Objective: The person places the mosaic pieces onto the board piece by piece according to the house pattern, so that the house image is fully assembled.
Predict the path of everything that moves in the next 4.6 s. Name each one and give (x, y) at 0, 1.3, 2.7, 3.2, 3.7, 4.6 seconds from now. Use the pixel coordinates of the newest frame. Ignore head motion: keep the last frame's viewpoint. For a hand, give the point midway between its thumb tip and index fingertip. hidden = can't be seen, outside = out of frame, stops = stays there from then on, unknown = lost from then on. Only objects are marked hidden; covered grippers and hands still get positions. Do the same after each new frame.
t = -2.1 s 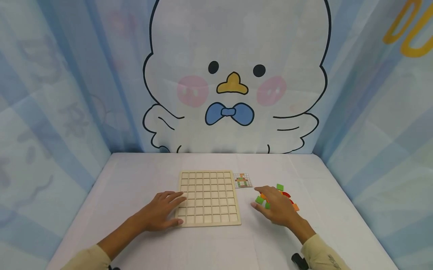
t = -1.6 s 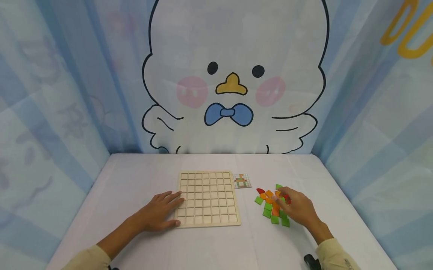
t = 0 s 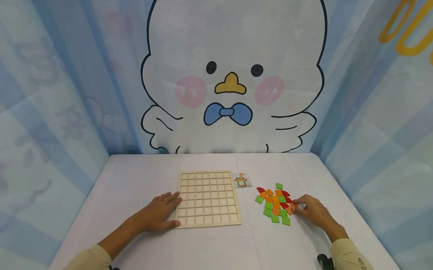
right hand: (293, 206) (290, 196) (270, 198) stops

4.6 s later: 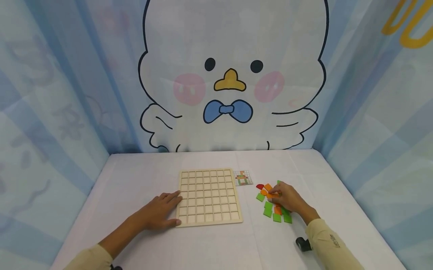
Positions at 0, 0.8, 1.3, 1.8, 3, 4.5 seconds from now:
orange square mosaic tile: (270, 197) (270, 195) (268, 191) (262, 188) (242, 177) (216, 170)
right hand: (269, 196) (268, 196) (264, 192) (260, 188) (243, 177) (216, 170)

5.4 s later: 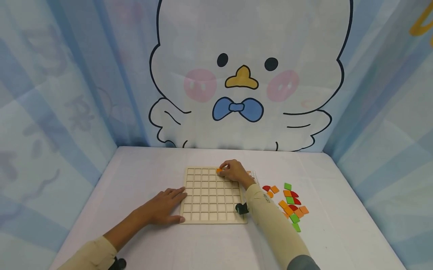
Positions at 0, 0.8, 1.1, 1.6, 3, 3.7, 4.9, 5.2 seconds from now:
right hand: (220, 170) (220, 171) (222, 168) (238, 163) (271, 194) stops

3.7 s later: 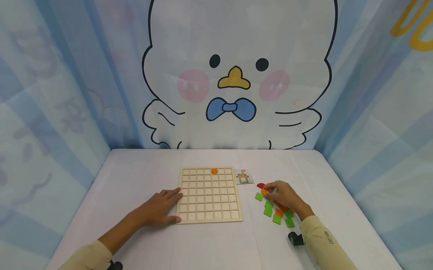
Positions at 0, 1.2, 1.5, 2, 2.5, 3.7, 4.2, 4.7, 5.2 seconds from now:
orange square mosaic tile: (265, 192) (264, 191) (266, 189) (260, 184) (252, 179) (226, 171) (217, 170) (211, 170) (210, 170)
right hand: (264, 191) (263, 190) (263, 190) (258, 184) (251, 179) (226, 170) (217, 170) (212, 170) (211, 170)

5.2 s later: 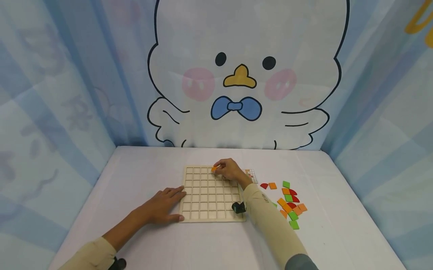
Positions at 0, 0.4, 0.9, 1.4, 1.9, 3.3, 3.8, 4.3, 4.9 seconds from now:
right hand: (215, 169) (213, 170) (212, 170) (212, 170) (212, 169) (261, 169) (281, 184) (274, 185) (273, 185)

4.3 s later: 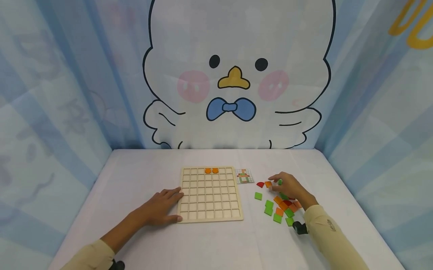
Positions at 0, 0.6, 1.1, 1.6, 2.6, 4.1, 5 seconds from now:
orange square mosaic tile: (269, 184) (268, 184) (268, 183) (268, 184) (269, 181) (230, 173) (211, 175)
right hand: (270, 184) (269, 183) (268, 183) (268, 184) (264, 183) (229, 173) (211, 174)

